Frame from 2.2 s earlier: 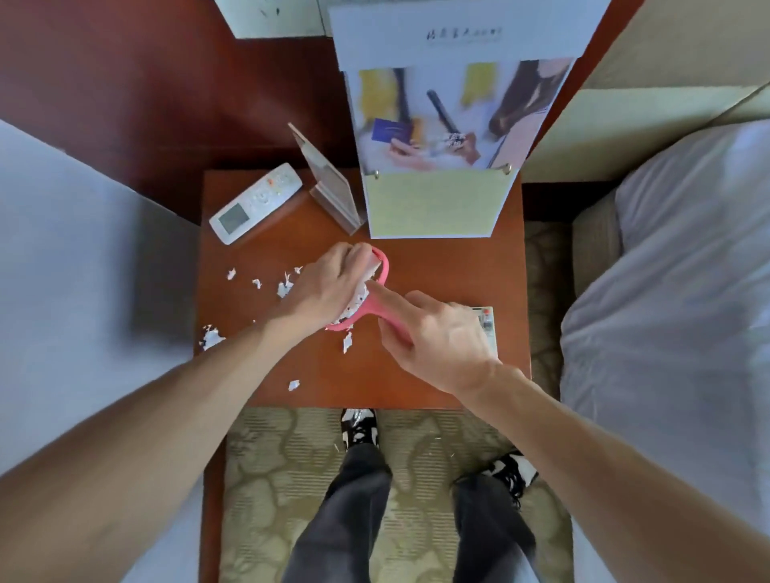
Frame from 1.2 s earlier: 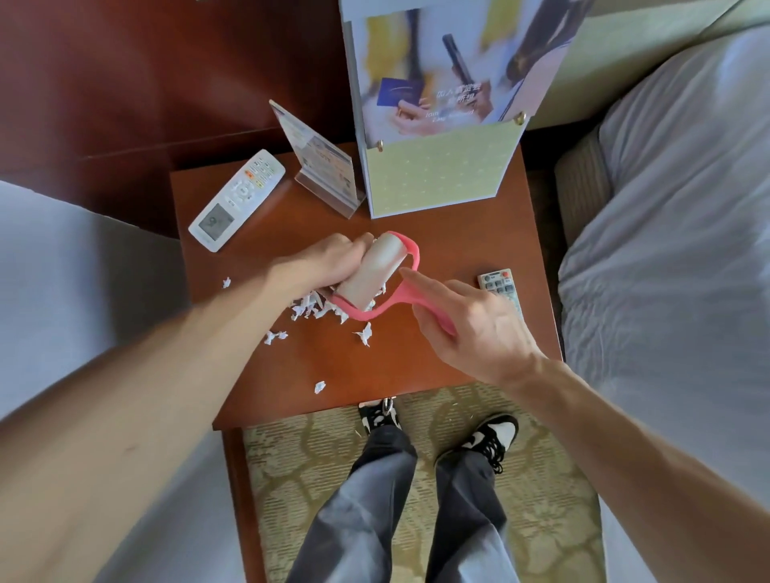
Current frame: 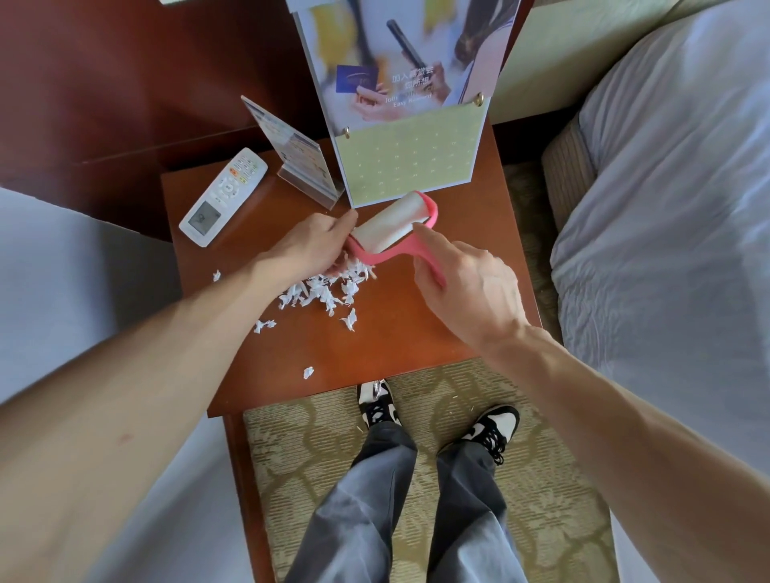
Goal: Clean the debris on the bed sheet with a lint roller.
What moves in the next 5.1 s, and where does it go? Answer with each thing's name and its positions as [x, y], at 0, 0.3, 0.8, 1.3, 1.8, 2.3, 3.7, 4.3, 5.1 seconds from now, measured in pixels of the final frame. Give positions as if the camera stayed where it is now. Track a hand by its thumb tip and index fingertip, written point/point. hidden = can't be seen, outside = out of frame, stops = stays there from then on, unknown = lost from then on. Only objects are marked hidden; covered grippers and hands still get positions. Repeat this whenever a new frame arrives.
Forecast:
pink lint roller: [401, 237] [391, 247] [394, 251] [406, 246] [421, 237] [426, 249] outside outside outside
left hand: [359, 211]/[356, 255] [392, 224]/[380, 239] [357, 208]/[333, 236] [361, 200]/[353, 246] [409, 217]/[381, 245] [395, 200]/[365, 227] outside outside outside
right hand: [423, 257]/[415, 226] [411, 265]/[397, 235] [417, 265]/[406, 237] [430, 260]/[418, 235] [442, 254]/[427, 230] [448, 265]/[436, 237] outside outside outside

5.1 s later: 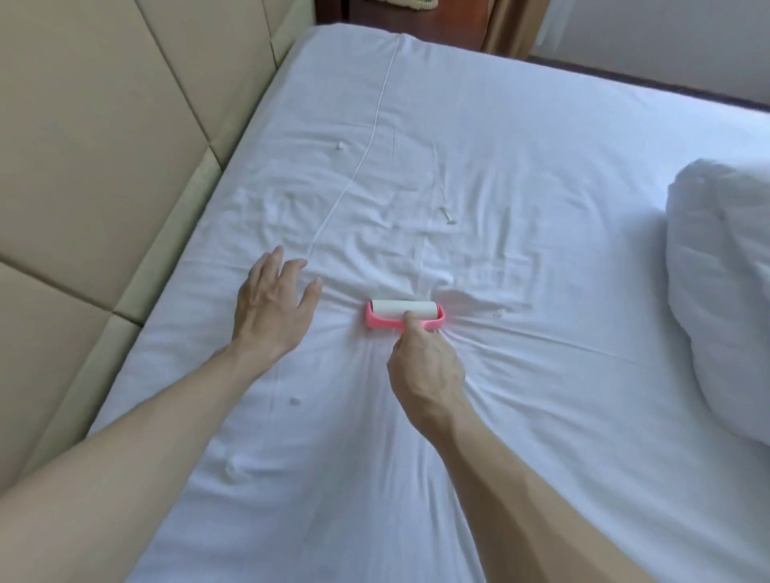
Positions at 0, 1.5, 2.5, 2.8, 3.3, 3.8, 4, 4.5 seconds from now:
pink lint roller: [405, 317] [391, 183] [434, 221] [452, 308] [487, 474] [373, 327] [356, 322] [405, 537]
left hand: [313, 283]/[298, 263] [313, 213]/[289, 182] [314, 215]/[292, 183] [319, 219]/[296, 192] [349, 380]/[338, 330] [227, 447]/[214, 410] [214, 478]/[198, 437] [282, 580]/[292, 525]
right hand: [418, 342]/[409, 317] [406, 182]/[396, 178] [447, 222]/[435, 225] [468, 315]/[450, 307] [507, 497]/[498, 491] [395, 337]/[404, 324] [386, 331]/[384, 344] [448, 534]/[458, 563]

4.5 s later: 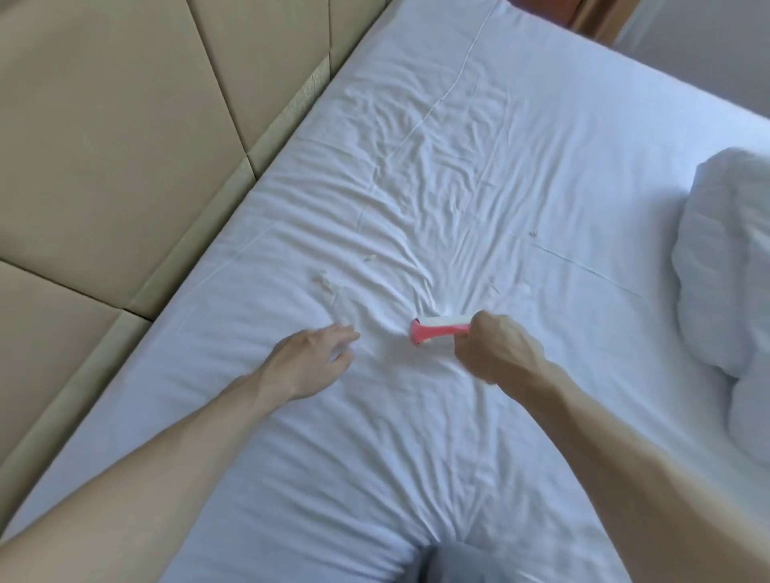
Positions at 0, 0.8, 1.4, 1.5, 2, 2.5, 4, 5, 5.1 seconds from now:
pink lint roller: [445, 329] [370, 344] [367, 374] [382, 407] [379, 250] [393, 342] [437, 353] [556, 210] [550, 209]
left hand: [351, 346]/[357, 325] [272, 383]/[255, 348] [275, 409]/[252, 349] [280, 406]/[248, 342] [283, 405]/[248, 308] [281, 406]/[248, 309] [334, 371]/[327, 340] [424, 284]/[411, 258] [426, 282]/[412, 254]
right hand: [475, 333]/[481, 346] [396, 343]/[409, 352] [377, 372]/[394, 363] [395, 400]/[406, 400] [397, 259]/[396, 253] [406, 352]/[413, 355] [453, 373]/[452, 340] [570, 220]/[566, 222] [566, 220]/[559, 226]

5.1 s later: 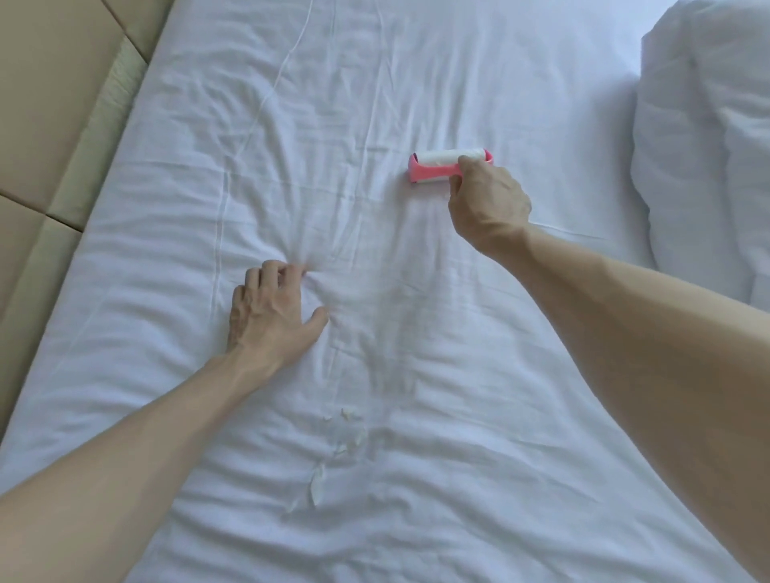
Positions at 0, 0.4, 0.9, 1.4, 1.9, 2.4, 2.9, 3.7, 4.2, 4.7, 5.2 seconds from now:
pink lint roller: [450, 166] [454, 287] [449, 493] [417, 511] [439, 489] [420, 498] [442, 492] [487, 493] [501, 496] outside outside
bunch of white paper scraps: [332, 458] [332, 458] [332, 458] [332, 458] [343, 424] [309, 504] [327, 509] [378, 491] [418, 480] outside outside
left hand: [322, 306]/[299, 273] [332, 341]/[311, 290] [318, 440]/[317, 408] [320, 476]/[320, 425] [356, 458]/[354, 412] [291, 504]/[303, 491] [319, 501]/[320, 499] [366, 486]/[373, 483] [401, 473]/[407, 473] outside outside
right hand: [473, 175]/[469, 183] [470, 304]/[462, 298] [463, 527]/[455, 499] [427, 548]/[429, 510] [456, 528]/[456, 503] [438, 533]/[432, 485] [465, 528]/[456, 485] [511, 531]/[500, 486] [524, 533]/[514, 489] outside/[237, 579] outside

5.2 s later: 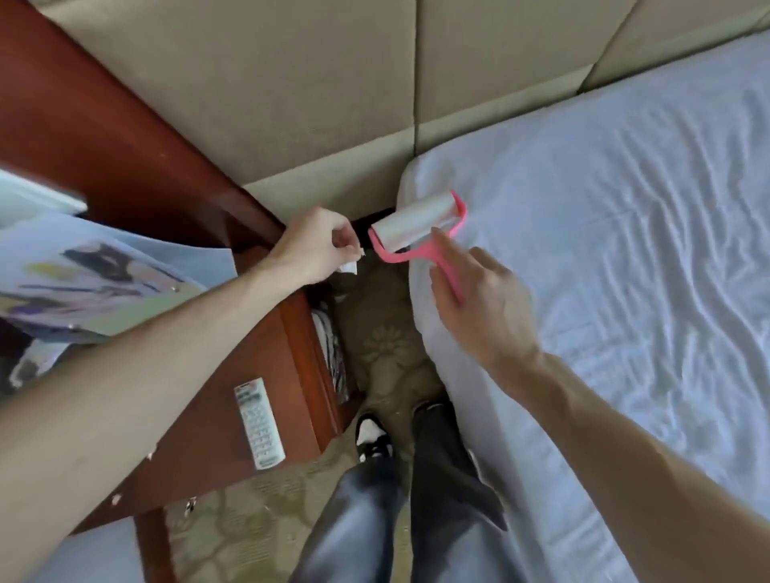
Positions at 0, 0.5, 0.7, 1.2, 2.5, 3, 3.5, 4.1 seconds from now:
pink lint roller: [421, 234] [173, 395] [145, 421] [88, 436] [114, 397] [102, 397] [118, 397] [171, 374]
bunch of white paper scraps: [350, 263] [159, 414] [127, 414] [113, 438] stops
left hand: [359, 253]/[357, 253] [148, 414]/[154, 408] [105, 420]/[125, 396] [83, 426]/[112, 444] [81, 399]/[95, 395] [96, 395]/[94, 389] [108, 390]/[113, 386] [116, 390]/[130, 402]
right hand: [440, 265]/[432, 228] [196, 410]/[182, 384] [164, 435]/[154, 412] [112, 447]/[112, 417] [139, 407]/[122, 371] [119, 408]/[103, 370] [134, 401]/[121, 364] [179, 406]/[183, 364]

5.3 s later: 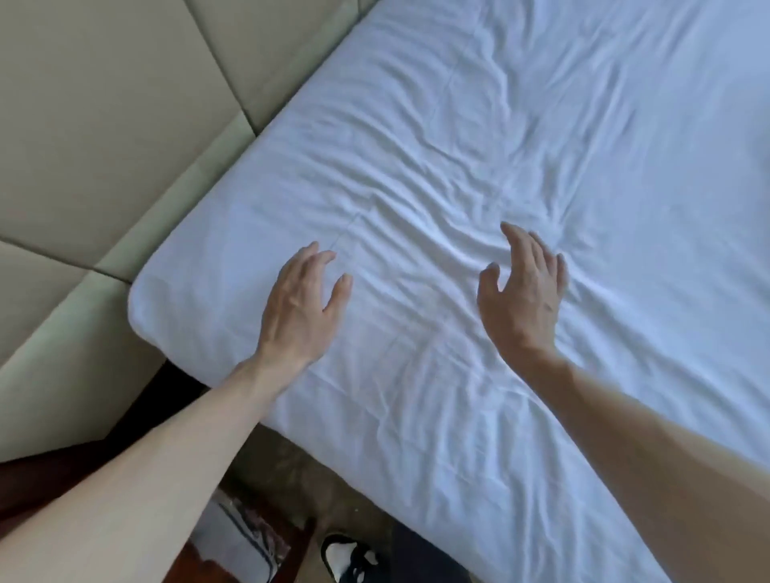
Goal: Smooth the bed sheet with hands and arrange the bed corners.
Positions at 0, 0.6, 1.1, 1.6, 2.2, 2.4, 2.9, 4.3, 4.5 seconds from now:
left hand: [344, 276]/[329, 255] [482, 83]/[475, 64] outside outside outside outside outside outside outside
right hand: [496, 270]/[510, 228] [602, 116]/[624, 97] [592, 43]/[614, 22] [589, 55]/[609, 30] outside [592, 11]/[576, 4] [575, 23]/[562, 15] outside outside

